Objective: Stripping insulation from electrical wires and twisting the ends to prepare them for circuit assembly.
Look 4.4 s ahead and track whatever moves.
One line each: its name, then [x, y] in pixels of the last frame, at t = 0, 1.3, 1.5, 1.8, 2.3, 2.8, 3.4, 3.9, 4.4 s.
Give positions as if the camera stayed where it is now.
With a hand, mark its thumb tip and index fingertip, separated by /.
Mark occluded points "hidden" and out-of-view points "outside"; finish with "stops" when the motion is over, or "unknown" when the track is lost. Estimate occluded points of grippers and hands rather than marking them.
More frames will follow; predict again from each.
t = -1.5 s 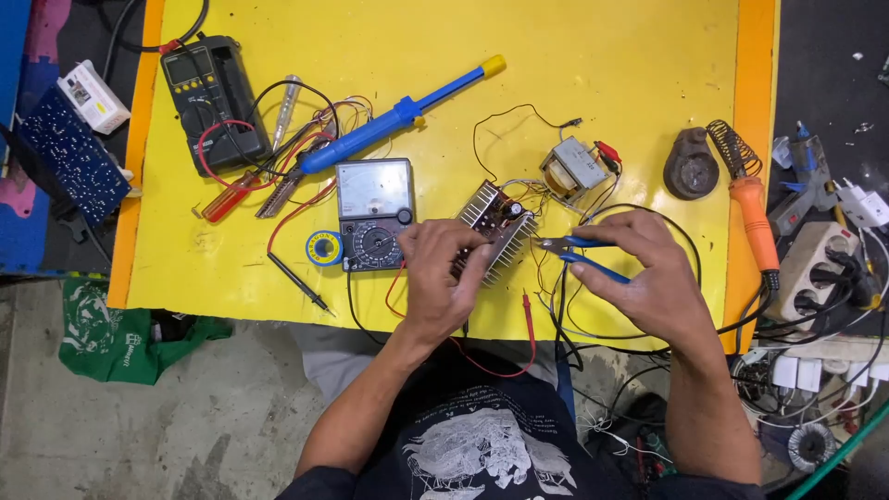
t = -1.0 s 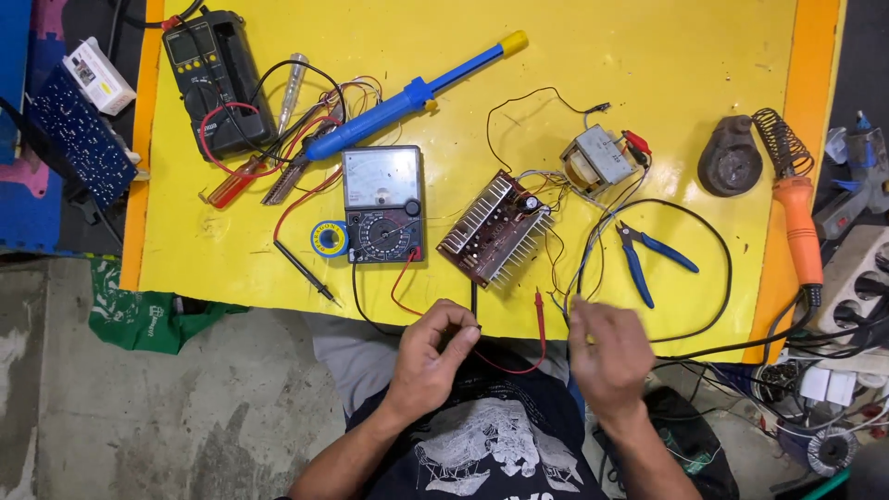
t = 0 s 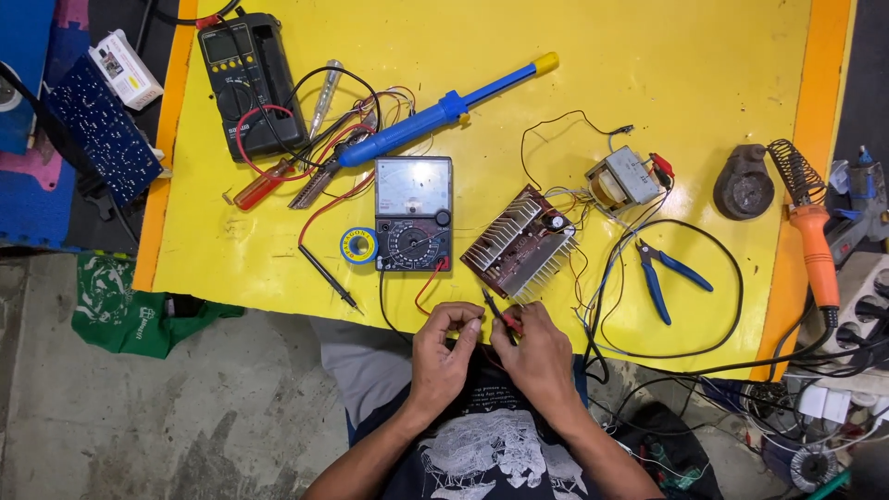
red multimeter probe: [511, 322] [531, 341] [533, 341] [527, 354] [532, 346] [536, 329] stops
black multimeter probe: [495, 310] [522, 321] [520, 324] [514, 339] [516, 329] [528, 313] [524, 310] [522, 313] [529, 308]
small component with wire leads: [481, 319] [504, 340] [503, 337] [499, 336] [497, 340] [502, 333] [499, 328] [501, 329] [480, 311]
left hand: [476, 322]/[479, 318] [499, 345]/[500, 337] [494, 336]/[496, 334] [494, 339]/[497, 335] [489, 350]/[496, 325] [499, 338]/[500, 327] [497, 333]/[495, 326] [498, 336]/[496, 326] [468, 305]/[476, 306]
right hand: [496, 325]/[512, 322] [507, 345]/[526, 355] [503, 344]/[506, 332] [498, 348]/[505, 336] [500, 352]/[499, 339] [510, 331]/[504, 334] [505, 329]/[501, 329] [506, 332]/[503, 336] [517, 319]/[504, 323]

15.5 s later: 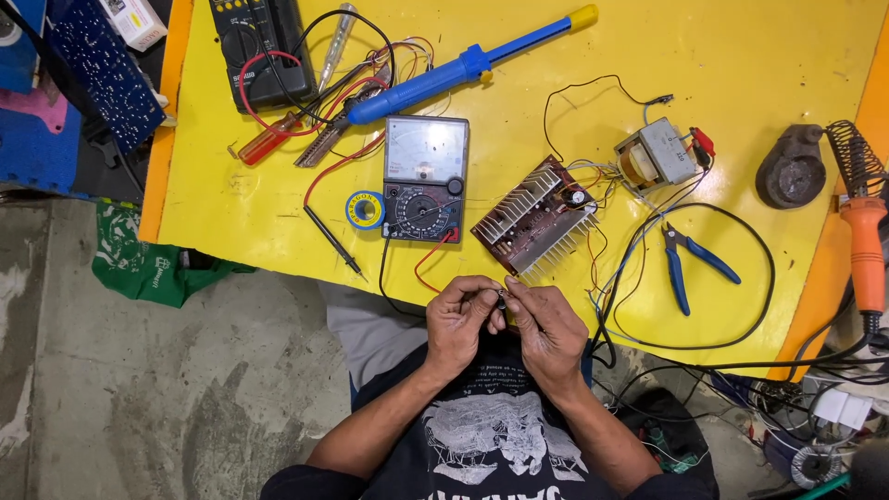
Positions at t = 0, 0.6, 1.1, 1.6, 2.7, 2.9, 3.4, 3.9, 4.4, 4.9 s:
black multimeter probe: hidden hidden hidden hidden hidden hidden hidden hidden [515, 301] [501, 285]
small component with wire leads: [503, 293] [501, 294] [501, 295] [502, 293] [502, 295] [502, 297] [502, 297] [501, 295] [497, 296] [467, 280]
left hand: [494, 291]/[497, 287] [494, 293]/[498, 288] [496, 293]/[499, 289] [494, 294]/[498, 289] [493, 293]/[499, 287] [493, 295]/[498, 291] [494, 295]/[499, 290] [494, 295]/[500, 290] [484, 291]/[491, 288] [453, 273]/[458, 270]
right hand: [512, 300]/[510, 282] [508, 301]/[504, 283] [508, 302]/[505, 284] [504, 307]/[505, 288] [506, 303]/[507, 282] [512, 303]/[513, 282] [507, 306]/[506, 287] [505, 305]/[504, 286] [503, 308]/[512, 277] [480, 300]/[486, 283]

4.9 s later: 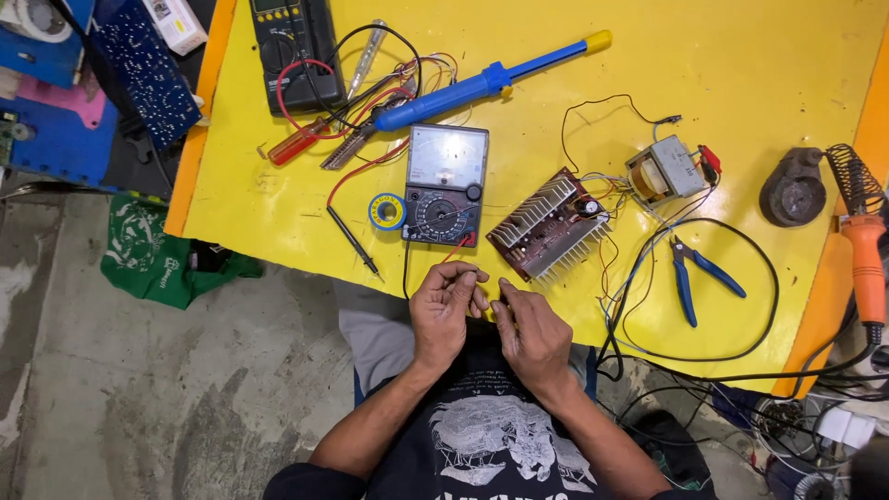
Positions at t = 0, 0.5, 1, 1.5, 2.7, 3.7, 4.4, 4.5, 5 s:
blue-handled wire cutters: [693, 272] [693, 272] [693, 272] [693, 272] [526, 336] [519, 361] [528, 345] [532, 343] [539, 322]
black multimeter probe: [514, 290] [501, 274] [500, 284] stops
small component with wire leads: [482, 282] [488, 294] [509, 328] [519, 324] [502, 326] [505, 338] [508, 336] [507, 335] [509, 314]
left hand: [469, 274]/[474, 272] [478, 289]/[482, 286] [505, 326]/[508, 321] [510, 322]/[513, 322] [498, 324]/[498, 322] [501, 334]/[500, 333] [500, 335]/[500, 334] [500, 334]/[499, 334] [508, 318]/[511, 306]
right hand: [494, 301]/[502, 284] [502, 293]/[495, 283] [516, 324]/[514, 326] [529, 320]/[524, 323] [513, 336]/[518, 324] [498, 351]/[500, 381] [529, 352]/[507, 350] [536, 350]/[510, 343] [518, 313]/[514, 317]

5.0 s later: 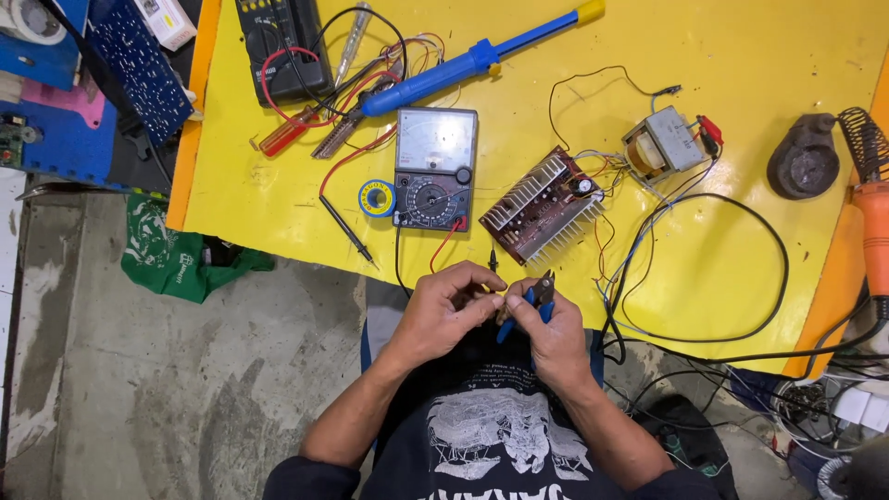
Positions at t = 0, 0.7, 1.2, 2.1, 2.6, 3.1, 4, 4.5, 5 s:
blue-handled wire cutters: [533, 304] [528, 311] [537, 328] [503, 328] [514, 322] [511, 312] [509, 313] [542, 323] [644, 238]
small component with wire leads: [501, 296] [508, 296] [495, 273] [493, 297] [496, 298] [493, 289] [492, 292] [492, 290] [493, 284]
left hand: [499, 300]/[502, 287] [504, 301]/[508, 292] [490, 274]/[494, 270] [493, 286]/[498, 284] [496, 287]/[504, 286] [483, 285]/[490, 281] stops
right hand: [511, 295]/[508, 299] [516, 294]/[511, 291] [526, 331]/[504, 290] [490, 322]/[476, 336] [484, 323]/[477, 336] [503, 314]/[500, 289] [493, 311]/[504, 274] [520, 319]/[534, 283] [634, 228]/[658, 206]

